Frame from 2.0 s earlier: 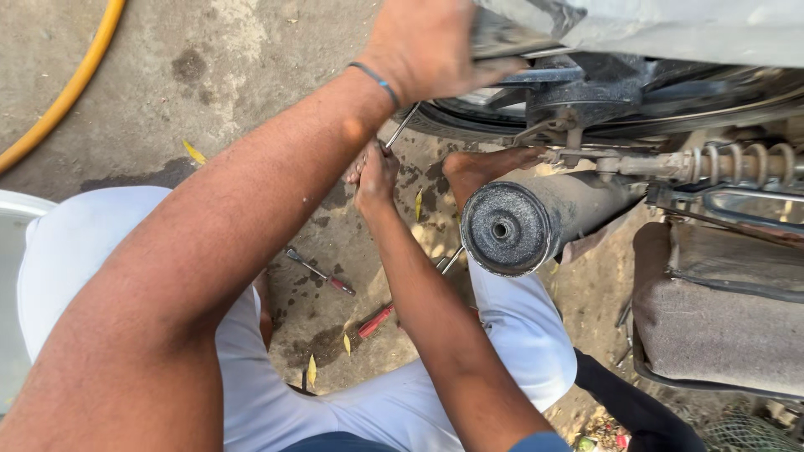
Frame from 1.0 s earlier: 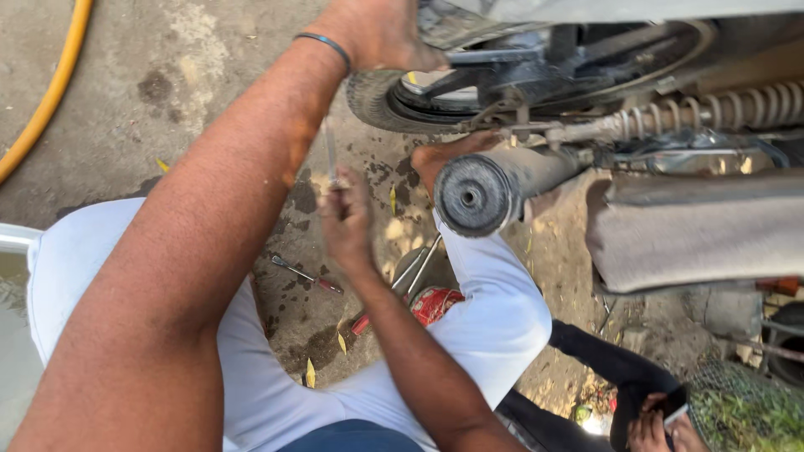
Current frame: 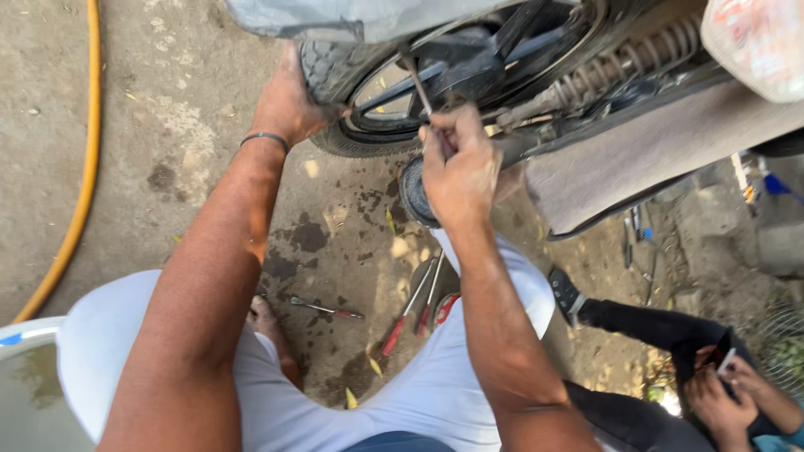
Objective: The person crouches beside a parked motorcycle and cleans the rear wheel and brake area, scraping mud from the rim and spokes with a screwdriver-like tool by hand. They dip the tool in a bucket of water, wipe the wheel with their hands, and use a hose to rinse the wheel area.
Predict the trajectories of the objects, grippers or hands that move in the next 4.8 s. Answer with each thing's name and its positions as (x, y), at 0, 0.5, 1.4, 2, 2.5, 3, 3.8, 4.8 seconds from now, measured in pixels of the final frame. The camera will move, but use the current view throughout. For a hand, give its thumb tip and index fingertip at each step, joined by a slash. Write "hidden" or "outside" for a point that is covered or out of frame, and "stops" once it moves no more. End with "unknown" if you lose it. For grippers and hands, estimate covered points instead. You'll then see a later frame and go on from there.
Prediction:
flat screwdriver with dark red handle: (428, 110) (459, 98) (462, 98) (467, 92) (473, 98) (475, 113) (371, 207) hidden
motorcycle rear wheel with black tyre: (467, 63) (481, 54) (478, 51) (468, 43) (439, 58) (454, 62) (460, 69) (446, 64)
left hand: (346, 112)/(304, 53) (379, 76)/(361, 38) (382, 75)/(360, 34) (413, 45)/outside (416, 40)/outside (416, 37)/outside (429, 47)/(412, 15) (422, 56)/(407, 29)
right hand: (426, 132)/(441, 123) (450, 120)/(465, 106) (452, 120)/(469, 111) (458, 117)/(477, 105) (459, 115)/(476, 109) (467, 149)/(482, 142) (363, 221)/(366, 228) (376, 122)/(384, 131)

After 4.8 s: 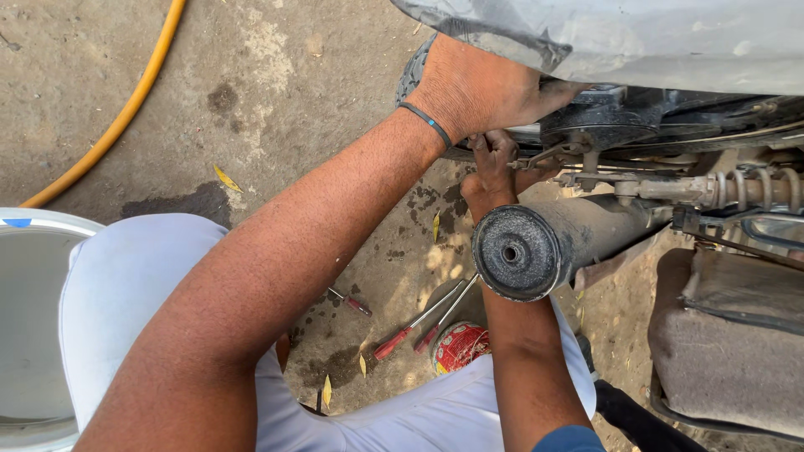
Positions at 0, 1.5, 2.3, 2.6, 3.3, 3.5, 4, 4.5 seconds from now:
flat screwdriver with dark red handle: hidden hidden hidden (412, 162) (335, 135) (360, 155) (444, 222) (545, 177)
motorcycle rear wheel with black tyre: (603, 103) (597, 101) (598, 105) (611, 103) (604, 108) (607, 103) (633, 94) (622, 95)
left hand: (575, 82)/(569, 40) (557, 87)/(548, 46) (565, 113)/(558, 51) (573, 109)/(543, 69) (657, 89)/(665, 42) (640, 87)/(656, 41) (505, 92)/(515, 25) (468, 103)/(468, 12)
right hand: (469, 127)/(472, 137) (391, 151)/(379, 145) (368, 145)/(364, 164) (381, 156)/(376, 166) (343, 124)/(339, 120) (327, 206)/(323, 201) (438, 248)/(448, 233) (538, 210)/(556, 206)

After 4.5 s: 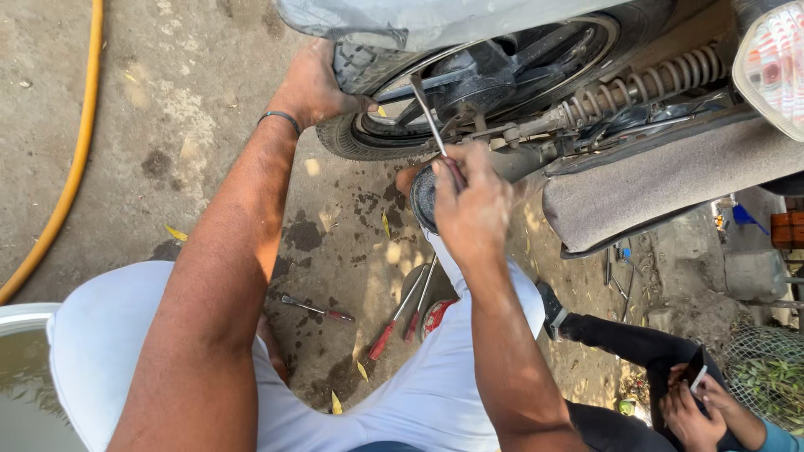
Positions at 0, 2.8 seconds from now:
flat screwdriver with dark red handle: (440, 142) (346, 213)
right hand: (443, 167)/(454, 160) (344, 221)/(351, 216)

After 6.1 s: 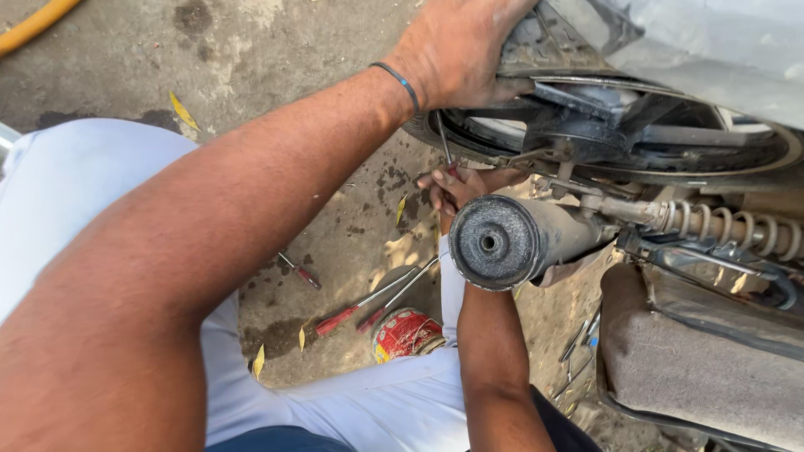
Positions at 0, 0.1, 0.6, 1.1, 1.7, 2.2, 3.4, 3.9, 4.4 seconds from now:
flat screwdriver with dark red handle: (448, 159) (442, 157) (389, 144) (399, 140) (398, 130) (402, 125) (517, 137) (378, 219) (457, 177)
right hand: (435, 177)/(435, 189) (433, 170)/(432, 183) (376, 132)/(369, 146) (378, 134)/(378, 148) (358, 124)/(360, 138) (346, 117)/(354, 117) (504, 164)/(517, 151) (372, 229)/(393, 219) (484, 193)/(477, 187)

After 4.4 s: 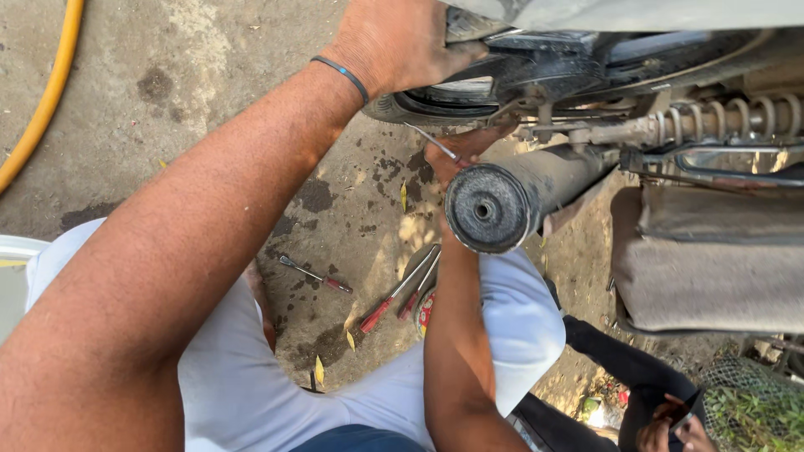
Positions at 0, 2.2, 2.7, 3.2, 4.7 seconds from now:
flat screwdriver with dark red handle: (447, 152) (437, 129) (405, 144) hidden (436, 154)
motorcycle rear wheel with black tyre: (553, 60) hidden hidden hidden (568, 52)
right hand: (479, 159)/(470, 155) (435, 146)/(438, 156) (392, 144)/(394, 155) (350, 127)/(345, 126) (430, 189)/(442, 170)

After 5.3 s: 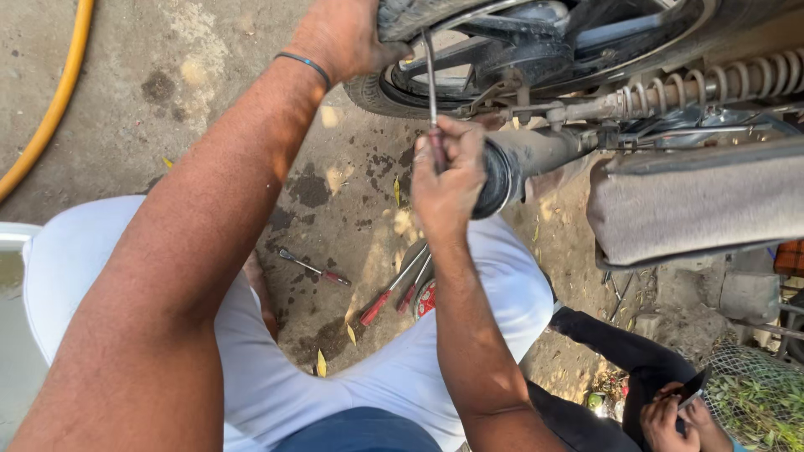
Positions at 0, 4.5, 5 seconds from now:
flat screwdriver with dark red handle: (433, 110) (418, 131) (362, 126)
motorcycle rear wheel with black tyre: (528, 50) hidden (511, 41)
right hand: (424, 143)/(439, 127) (423, 141)/(415, 148) (344, 112)/(336, 121)

